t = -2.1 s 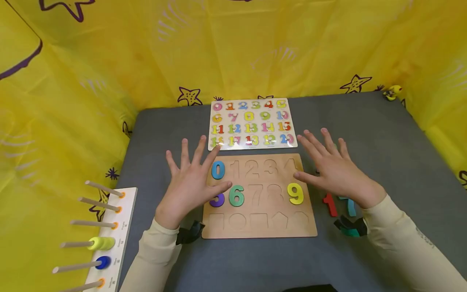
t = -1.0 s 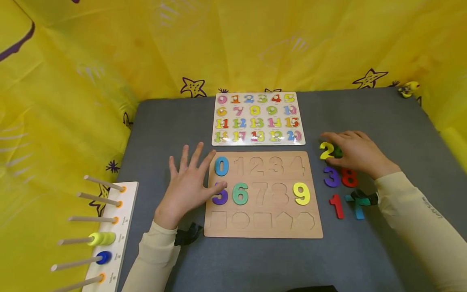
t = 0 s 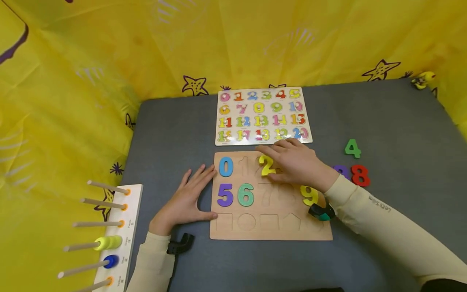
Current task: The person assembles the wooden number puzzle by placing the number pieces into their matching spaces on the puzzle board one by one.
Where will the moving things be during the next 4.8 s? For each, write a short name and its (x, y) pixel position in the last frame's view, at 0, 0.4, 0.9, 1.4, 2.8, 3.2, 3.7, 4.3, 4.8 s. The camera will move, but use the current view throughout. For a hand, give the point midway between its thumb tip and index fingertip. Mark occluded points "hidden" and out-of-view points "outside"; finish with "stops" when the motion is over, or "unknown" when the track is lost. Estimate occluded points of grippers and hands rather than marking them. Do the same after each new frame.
green number 4 piece: (352, 148) (352, 148) (352, 148) (352, 148) (310, 163) (305, 163) stops
right hand: (261, 164) (254, 164) (255, 165) (337, 139) (307, 165) (302, 166) (301, 166) (330, 165) (337, 181)

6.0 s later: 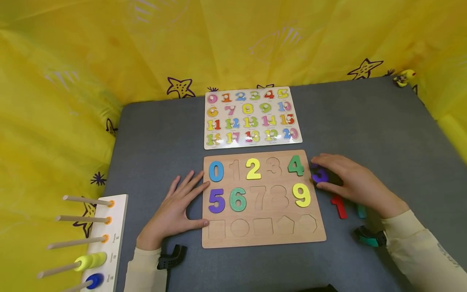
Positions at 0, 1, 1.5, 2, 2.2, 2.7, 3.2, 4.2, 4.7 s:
purple number 3 piece: (320, 175) (273, 168) stops
red number 8 piece: (347, 173) (347, 173) (347, 173) (347, 173) (348, 172) (348, 174) (342, 171) (277, 196) (277, 196)
right hand: (314, 177) (267, 170) (275, 170) (340, 171) (347, 175) (348, 179) (342, 176) (273, 202) (274, 203)

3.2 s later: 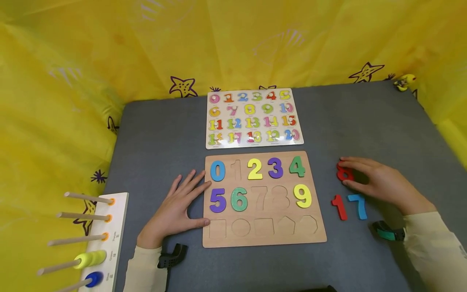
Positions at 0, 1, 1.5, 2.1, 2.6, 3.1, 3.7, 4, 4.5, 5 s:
red number 8 piece: (345, 172) (280, 196) stops
red number 1 piece: (339, 206) (339, 206) (339, 206) (339, 206) (339, 206) (340, 206) (326, 202) (288, 206) (260, 198) (240, 173)
right hand: (343, 178) (274, 202) (275, 204) (284, 205) (343, 217) (339, 213) (323, 209) (285, 212) (254, 201) (235, 176)

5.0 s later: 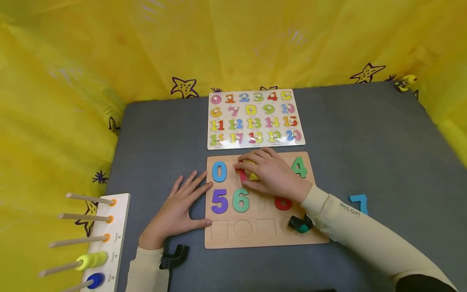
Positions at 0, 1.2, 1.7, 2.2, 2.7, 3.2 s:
blue number 7 piece: (361, 203) (361, 203) (362, 203) (339, 196) (268, 197) (260, 196)
right hand: (237, 177) (308, 179) (358, 212) (336, 207) (265, 206) (256, 203)

